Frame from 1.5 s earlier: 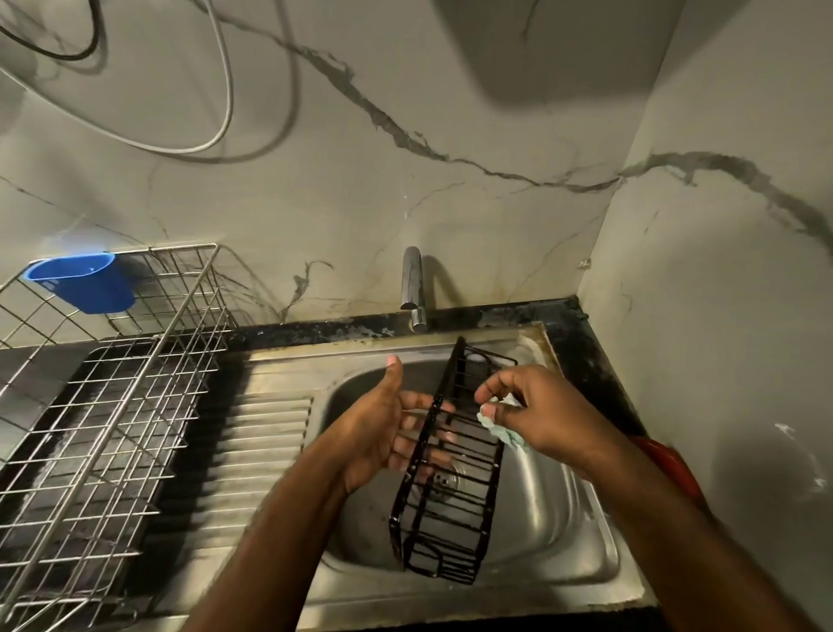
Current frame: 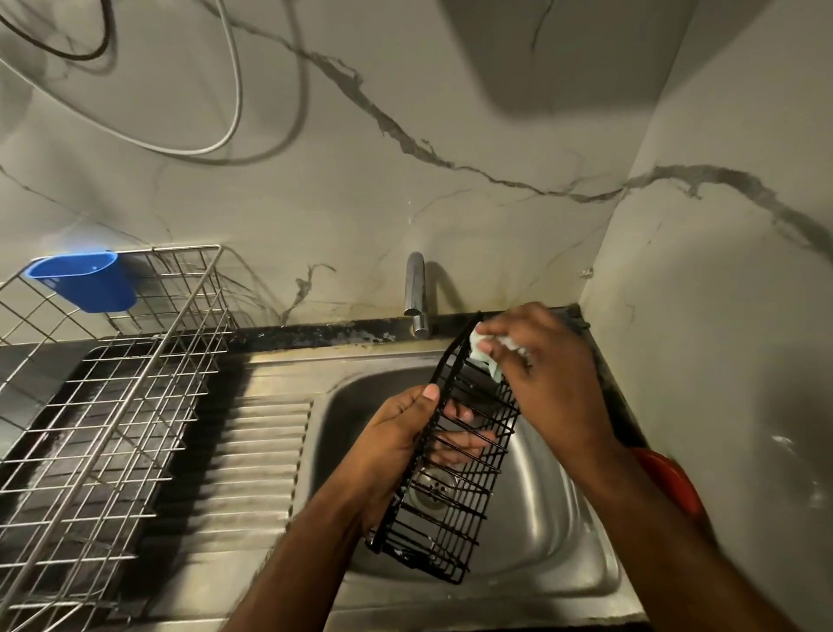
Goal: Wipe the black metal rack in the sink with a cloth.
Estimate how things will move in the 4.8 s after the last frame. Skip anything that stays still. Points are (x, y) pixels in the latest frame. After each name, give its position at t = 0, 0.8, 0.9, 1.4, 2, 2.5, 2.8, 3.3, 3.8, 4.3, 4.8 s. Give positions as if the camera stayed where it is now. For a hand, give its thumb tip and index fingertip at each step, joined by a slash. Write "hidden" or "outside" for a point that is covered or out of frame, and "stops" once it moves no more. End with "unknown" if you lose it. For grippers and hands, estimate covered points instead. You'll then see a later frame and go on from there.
black wire rack: (453, 446) (464, 440) (465, 439) (465, 437) (469, 419) (472, 425) (474, 426) (471, 416) stops
small pale green cloth: (487, 349) (475, 369) (465, 366) (491, 371) (508, 371) (512, 384) (489, 376) (502, 395) (480, 384) (524, 359) (534, 356)
left hand: (437, 384)/(464, 413) (445, 389)/(467, 418) (443, 384)/(467, 411) (442, 384)/(466, 413) (434, 369)/(463, 400) (440, 374)/(466, 400) (447, 377)/(471, 404) (434, 368)/(460, 396) (440, 366)/(468, 389) (428, 361)/(456, 391) (431, 362)/(460, 392)
right hand: (486, 341)/(479, 330) (481, 366)/(464, 345) (478, 396)/(455, 365) (502, 391)/(488, 367) (517, 392)/(509, 369) (504, 396)/(505, 381) (495, 394)/(491, 373) (514, 415)/(502, 388) (491, 412)/(470, 362) (528, 370)/(520, 345) (546, 367)/(532, 339)

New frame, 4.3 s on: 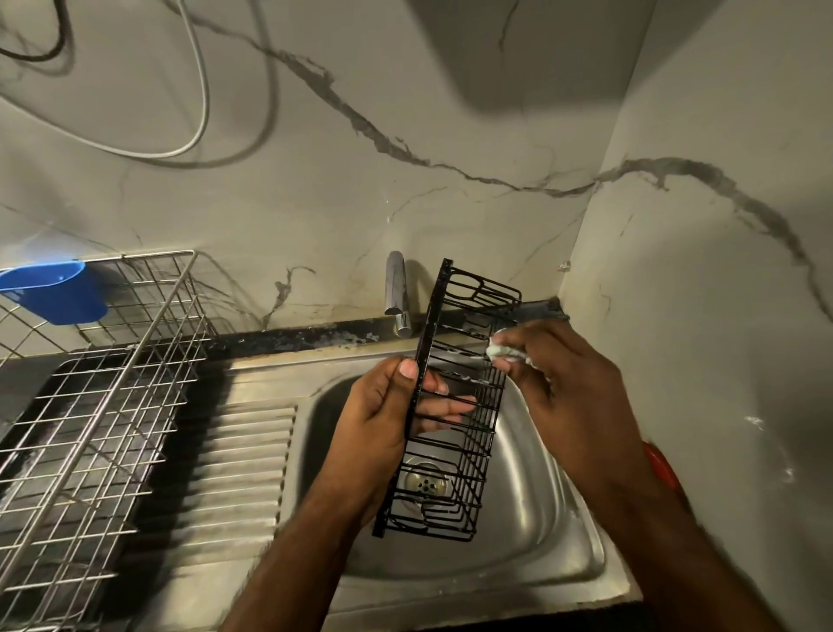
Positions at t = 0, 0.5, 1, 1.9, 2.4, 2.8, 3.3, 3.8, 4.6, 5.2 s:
black wire rack: (450, 401) (454, 406) (461, 408) (462, 409) (474, 435) (452, 464) (443, 457) (470, 470) (435, 432) (433, 436)
small pale green cloth: (502, 352) (512, 349) (498, 328) (517, 313) (471, 352) (492, 330) (480, 374) (464, 349) (462, 359) (455, 357)
left hand: (407, 359)/(437, 387) (410, 359)/(441, 387) (425, 365)/(449, 393) (428, 374)/(452, 400) (426, 344)/(458, 356) (429, 356)/(460, 371) (420, 344)/(450, 359) (432, 356)/(470, 367) (418, 357)/(443, 367) (412, 351)/(438, 365)
right hand: (506, 363)/(498, 338) (524, 358)/(509, 332) (506, 336)/(496, 312) (516, 311)/(511, 299) (480, 361)/(469, 341) (490, 324)/(488, 299) (490, 373)/(477, 357) (470, 350)/(458, 326) (453, 349)/(447, 336) (456, 364)/(441, 330)

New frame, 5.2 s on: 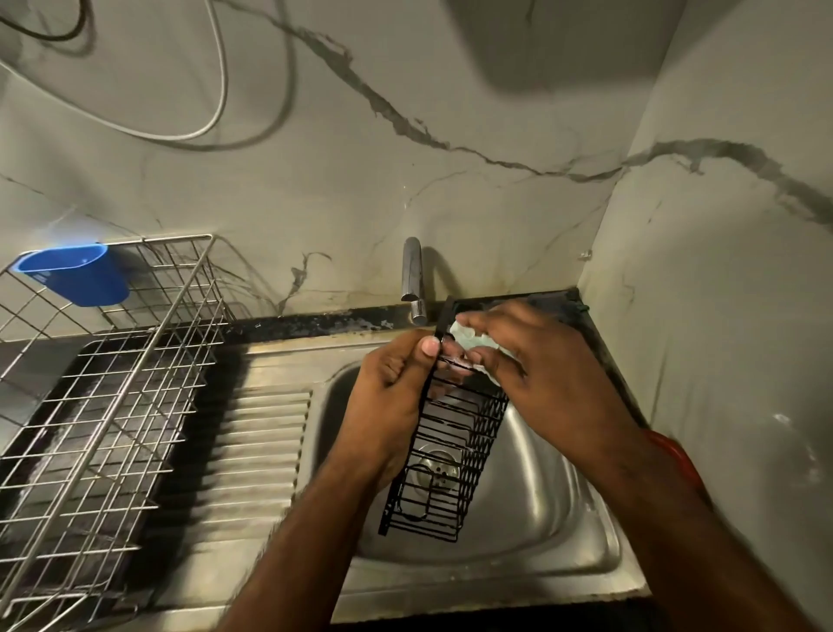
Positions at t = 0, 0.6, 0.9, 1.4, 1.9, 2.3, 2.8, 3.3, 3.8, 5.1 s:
black wire rack: (450, 424) (451, 422) (443, 412) (456, 406) (463, 409) (465, 415) (468, 425) (474, 419) (480, 408) (471, 420)
small pale green cloth: (474, 344) (481, 353) (494, 357) (517, 370) (530, 344) (481, 333) (499, 342) (522, 335) (535, 346) (500, 357)
left hand: (430, 338)/(457, 352) (424, 337)/(453, 353) (408, 330)/(439, 343) (406, 321)/(441, 331) (393, 319)/(422, 336) (439, 332)/(466, 361) (436, 335)/(468, 363) (428, 330)/(461, 368) (417, 330)/(433, 378) (440, 345)/(459, 394)
right hand: (475, 352)/(460, 317) (471, 345)/(456, 323) (484, 347)/(479, 329) (516, 340)/(510, 327) (539, 326)/(536, 305) (480, 320)/(460, 295) (502, 319)/(473, 302) (517, 305)/(495, 295) (539, 306)/(518, 294) (525, 379)/(505, 361)

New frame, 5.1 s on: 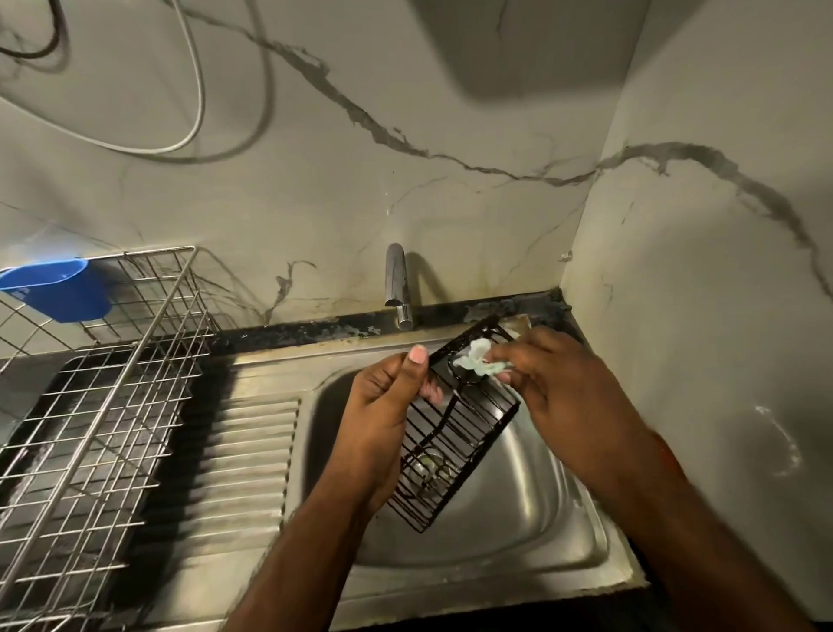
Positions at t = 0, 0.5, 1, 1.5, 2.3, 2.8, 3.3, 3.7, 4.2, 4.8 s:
black wire rack: (453, 421) (448, 411) (452, 411) (448, 411) (454, 411) (451, 396) (467, 422) (456, 417) (441, 439) (450, 428)
small pale green cloth: (480, 358) (477, 395) (511, 365) (493, 386) (508, 362) (514, 364) (520, 376) (504, 384) (483, 392) (490, 399)
left hand: (420, 349)/(440, 395) (408, 344)/(429, 389) (404, 346)/(424, 388) (402, 346)/(428, 390) (404, 350)/(427, 394) (381, 346)/(407, 402) (385, 343)/(449, 406) (394, 349)/(467, 401) (416, 372)/(451, 397) (420, 367)/(453, 400)
right hand: (505, 378)/(485, 362) (488, 391)/(471, 385) (542, 335)/(520, 317) (485, 384)/(476, 362) (498, 363)/(490, 341) (499, 352)/(495, 323) (496, 355)/(493, 348) (488, 379)/(483, 360) (472, 382)/(470, 370) (491, 400)/(473, 386)

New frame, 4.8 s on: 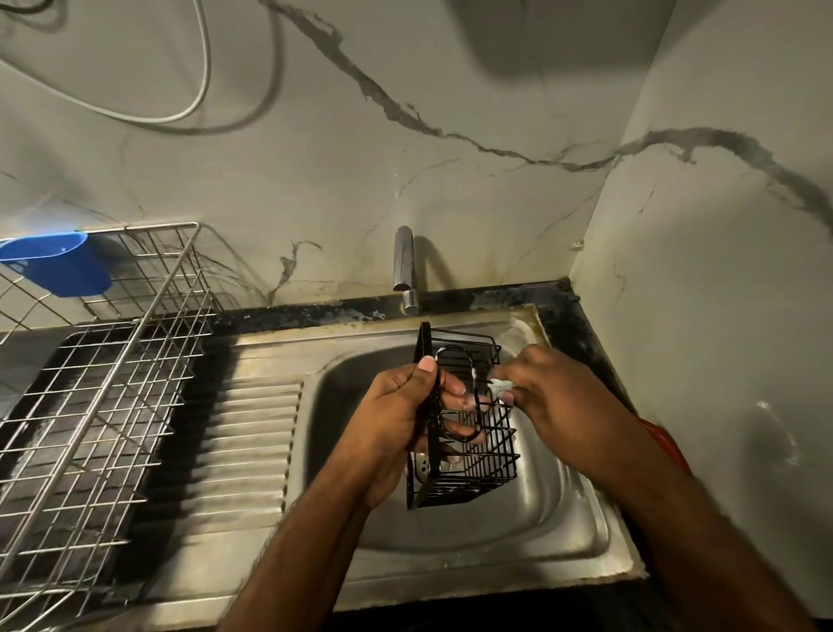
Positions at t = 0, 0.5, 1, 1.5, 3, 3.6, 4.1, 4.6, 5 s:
black wire rack: (461, 417) (469, 400) (466, 402) (468, 402) (465, 401) (472, 408) (478, 418) (486, 424) (493, 427)
small pale green cloth: (500, 388) (511, 371) (516, 374) (523, 376) (499, 370) (503, 377) (509, 349) (495, 333) (512, 341)
left hand: (431, 354)/(464, 388) (434, 353)/(457, 387) (427, 349)/(451, 384) (427, 345)/(451, 376) (423, 349)/(450, 380) (433, 354)/(460, 386) (450, 362)/(471, 401) (458, 364)/(477, 404) (464, 368)/(484, 408)
right hand: (502, 390)/(483, 375) (502, 373)/(500, 339) (512, 372)/(499, 359) (515, 372)/(509, 360) (504, 373)/(489, 357) (510, 387)/(495, 374) (513, 335)/(503, 322) (516, 342)/(488, 316) (504, 318)/(490, 308)

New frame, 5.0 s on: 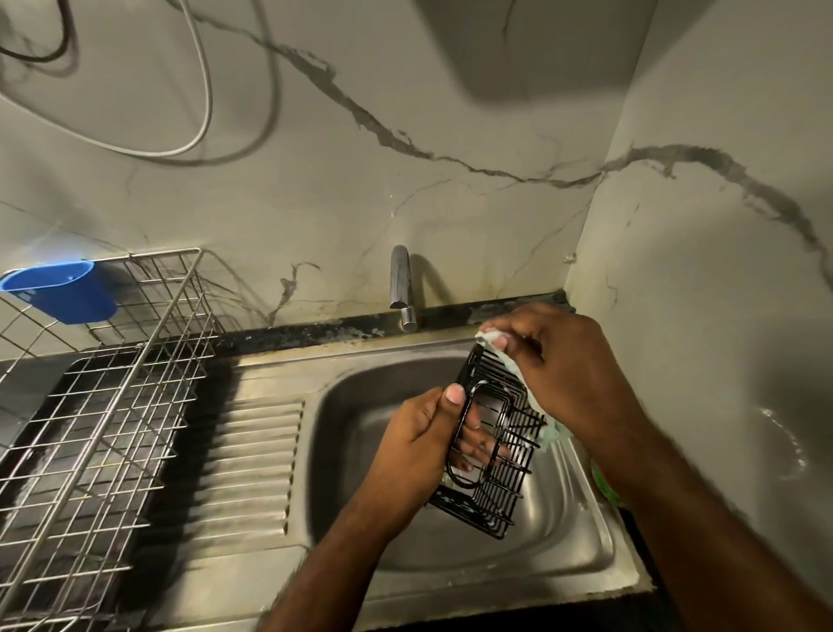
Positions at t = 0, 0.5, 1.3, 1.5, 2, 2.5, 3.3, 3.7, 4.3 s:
black wire rack: (488, 439) (483, 435) (474, 427) (476, 425) (453, 473) (455, 414) (472, 415) (469, 403) (471, 404)
small pale green cloth: (505, 354) (495, 362) (516, 374) (525, 376) (480, 425) (477, 388) (461, 390) (473, 410) (479, 407)
left hand: (458, 382)/(479, 421) (454, 378)/(473, 419) (435, 374)/(461, 412) (439, 374)/(466, 412) (424, 380)/(448, 402) (430, 401)/(454, 400) (446, 396)/(466, 391) (437, 393)/(464, 400) (447, 396)/(471, 399)
right hand: (496, 332)/(482, 323) (490, 361)/(477, 353) (519, 375)/(508, 362) (505, 376)/(500, 359) (470, 428)/(463, 414) (470, 390)/(460, 363) (472, 400)/(452, 380) (486, 420)/(462, 408) (466, 406)/(465, 388)

